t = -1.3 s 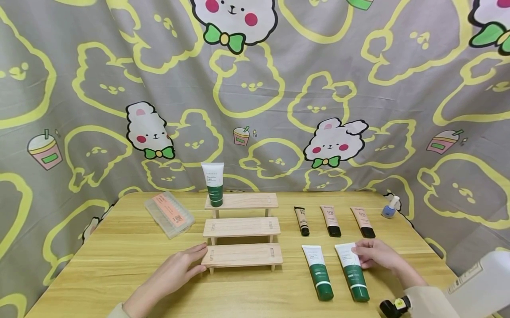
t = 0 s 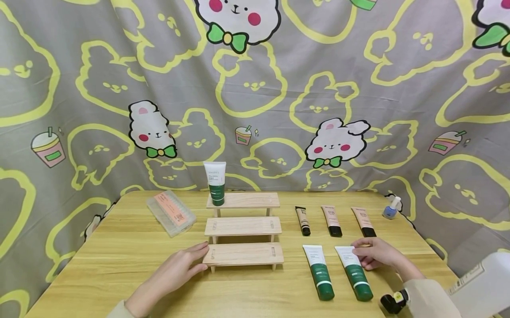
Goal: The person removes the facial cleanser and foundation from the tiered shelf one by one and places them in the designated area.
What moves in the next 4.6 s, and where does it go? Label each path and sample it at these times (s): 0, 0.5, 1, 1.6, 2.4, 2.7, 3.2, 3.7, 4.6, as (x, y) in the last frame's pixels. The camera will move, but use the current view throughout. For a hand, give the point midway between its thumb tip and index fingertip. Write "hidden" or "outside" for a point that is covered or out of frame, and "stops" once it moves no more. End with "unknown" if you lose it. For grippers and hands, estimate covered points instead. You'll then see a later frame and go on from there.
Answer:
white and green facial cleanser tube: (216, 183) (216, 183) (216, 183) (216, 183) (216, 183) (216, 183) (218, 184) (240, 188) (325, 204)
right hand: (354, 252) (353, 236) (318, 196) (263, 169) (224, 166) (221, 169) (222, 170) (248, 172) (335, 187)

